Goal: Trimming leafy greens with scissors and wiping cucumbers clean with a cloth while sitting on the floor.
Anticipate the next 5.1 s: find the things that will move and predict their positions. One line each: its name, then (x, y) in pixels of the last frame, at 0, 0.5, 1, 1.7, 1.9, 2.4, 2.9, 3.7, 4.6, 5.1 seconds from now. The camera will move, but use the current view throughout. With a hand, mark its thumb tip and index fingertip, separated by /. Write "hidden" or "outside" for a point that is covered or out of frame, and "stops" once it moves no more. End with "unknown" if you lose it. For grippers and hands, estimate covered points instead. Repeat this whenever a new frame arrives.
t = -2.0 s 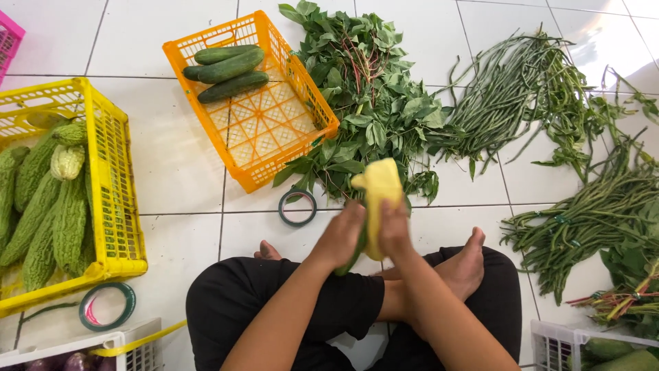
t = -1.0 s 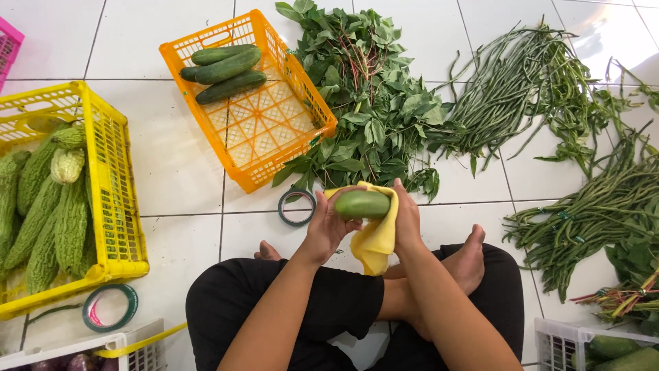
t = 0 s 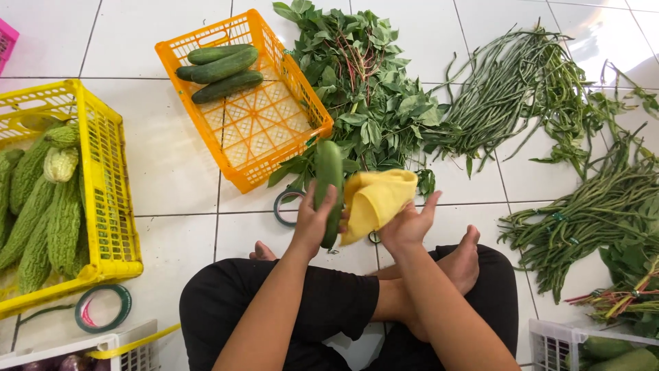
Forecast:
green cucumber: (329, 193) (346, 237) (356, 229) (372, 207) (362, 202) (373, 204) (391, 209) (359, 176) (377, 230) (353, 241)
yellow cloth: (377, 201) (357, 188) (368, 194) (393, 205) (387, 214) (368, 249) (389, 227) (385, 179) (382, 207) (381, 251)
left hand: (339, 184)/(321, 181) (346, 198)/(356, 217) (366, 218)/(364, 226) (328, 191)/(344, 191) (348, 200)/(343, 187) (383, 217)/(370, 184) (392, 224)/(353, 194) (345, 199)/(341, 197) (370, 230)/(363, 240) (348, 247)/(340, 222)
right hand: (441, 197)/(400, 177) (380, 215)/(379, 168) (381, 198)/(378, 171) (424, 182)/(421, 180) (409, 184)/(404, 186) (395, 204)/(363, 207) (444, 195)/(402, 186) (354, 222)/(352, 183) (429, 182)/(413, 202) (397, 217)/(381, 223)

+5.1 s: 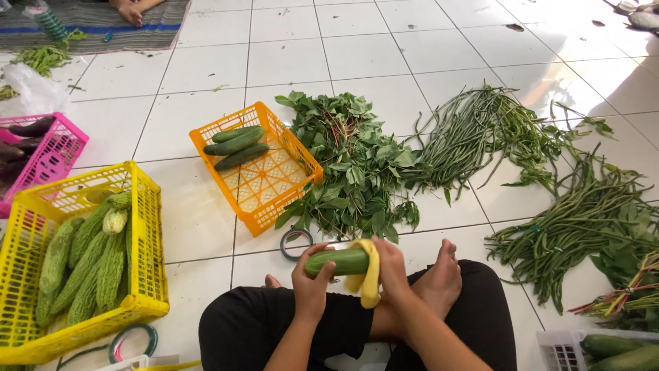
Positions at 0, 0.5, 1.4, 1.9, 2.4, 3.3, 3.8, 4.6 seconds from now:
green cucumber: (340, 263) (335, 290) (382, 334) (335, 290) (312, 270) (336, 361) (366, 352) (360, 341)
yellow cloth: (368, 272) (374, 333) (406, 320) (364, 337) (318, 330) (356, 302) (376, 286) (366, 293)
left hand: (334, 264)/(326, 246) (351, 300)/(351, 288) outside/(383, 327) unknown
right hand: (375, 240)/(365, 249) (370, 290)/(361, 311) outside/(383, 329) outside/(338, 343) outside/(293, 333) (335, 321)/(347, 277) (352, 297)/(366, 260) (348, 289)/(362, 258)

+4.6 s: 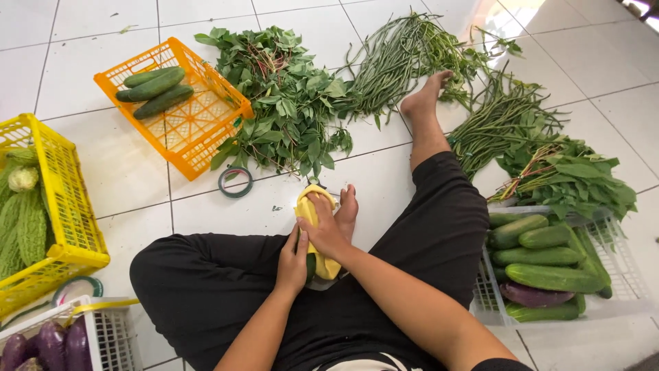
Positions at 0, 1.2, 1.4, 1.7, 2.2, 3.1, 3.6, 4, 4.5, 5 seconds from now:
green cucumber: (311, 260) (297, 227) (292, 229) (298, 230) (297, 242) (297, 263) (287, 251) (294, 254) (294, 255) (305, 241)
yellow cloth: (315, 222) (322, 236) (320, 264) (327, 214) (283, 213) (296, 213) (286, 207) (298, 209) (301, 209) (318, 211)
left hand: (304, 229)/(298, 222) (307, 238)/(298, 220) (307, 231)/(288, 216) (309, 232)/(292, 213) (270, 233)/(285, 220) (285, 232)/(295, 231) (285, 221)/(286, 216) (289, 219)/(292, 216) (289, 222)/(296, 217) (312, 234)/(307, 210)
right hand: (298, 219)/(309, 193) (323, 203)/(362, 188) (307, 223)/(340, 206) (349, 191)/(365, 189) (278, 251)/(268, 224) (294, 227)/(294, 199) (279, 214)/(282, 187) (286, 214)/(289, 189) (286, 212)/(294, 181) (312, 197)/(324, 174)

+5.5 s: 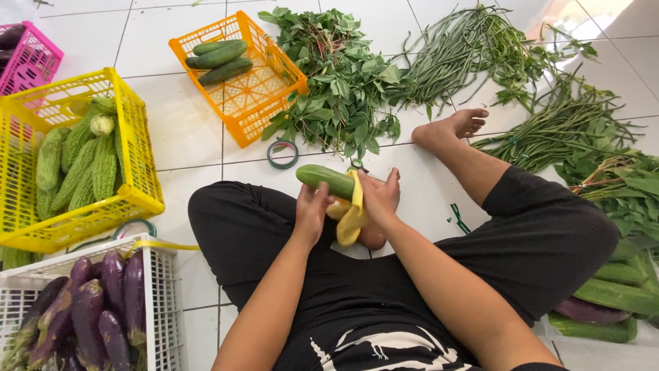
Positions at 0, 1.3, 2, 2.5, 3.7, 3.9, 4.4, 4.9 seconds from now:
green cucumber: (327, 181) (329, 229) (335, 219) hidden (336, 192) (337, 192) (341, 225) hidden
yellow cloth: (350, 210) (328, 174) (338, 165) (333, 165) (350, 232) (364, 213) (333, 163) (303, 177)
left hand: (321, 186)/(318, 170) (309, 191)/(320, 181) (330, 191)/(333, 183) (312, 188)/(327, 181) (347, 204)/(342, 188) (350, 191)/(348, 181) (328, 193)/(344, 192) (317, 190)/(340, 188)
right hand: (357, 172)/(392, 169) (327, 216)/(312, 188) (340, 190)/(354, 160) (320, 209)/(319, 178) (356, 177)/(400, 169) (357, 170)/(358, 190) (334, 200)/(322, 189) (313, 215)/(306, 188)

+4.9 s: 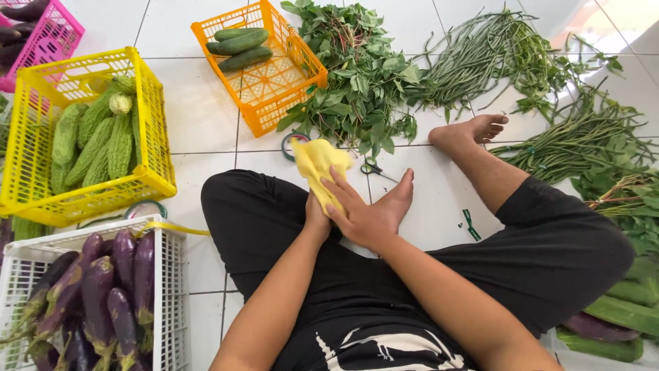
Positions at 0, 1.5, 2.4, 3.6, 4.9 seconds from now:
green cucumber: hidden (342, 217) (343, 220) (339, 187) hidden
yellow cloth: (321, 168) (345, 165) (344, 163) (366, 203) (345, 160)
left hand: (333, 182)/(357, 182) (317, 178)/(342, 170) (323, 183)/(349, 181) (343, 171)/(341, 177) (301, 179)/(332, 166)
right hand: (329, 207)/(323, 179) (338, 200)/(335, 175) (340, 197)/(347, 164) (385, 171)/(388, 173) (324, 193)/(315, 181)

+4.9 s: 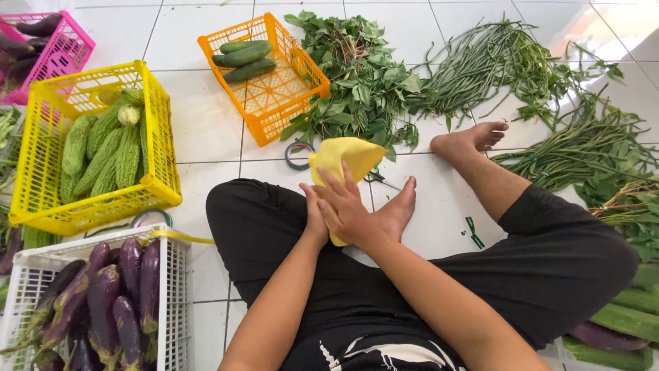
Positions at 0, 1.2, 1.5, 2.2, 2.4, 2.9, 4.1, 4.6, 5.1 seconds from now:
green cucumber: hidden (340, 185) (335, 182) (342, 231) (341, 231) (351, 210) (348, 212) (346, 213) (364, 208)
yellow cloth: (343, 167) (361, 221) (362, 223) (343, 169) (343, 164) (359, 163) (359, 158) (360, 164) (375, 172)
left hand: (300, 186)/(331, 173) (359, 196)/(340, 184) (339, 179)/(341, 184) (317, 177)/(341, 175) (311, 179)/(338, 174) (330, 191)/(351, 183) (331, 185)/(353, 184) (324, 184)/(346, 181) (344, 188)/(367, 185)
right hand: (322, 200)/(313, 188) (366, 191)/(386, 183) (360, 178)/(362, 195) (332, 200)/(317, 189) (332, 194)/(318, 178) (357, 173)/(351, 156) (343, 178)/(347, 154) (345, 183)/(343, 167) (377, 156)/(382, 152)

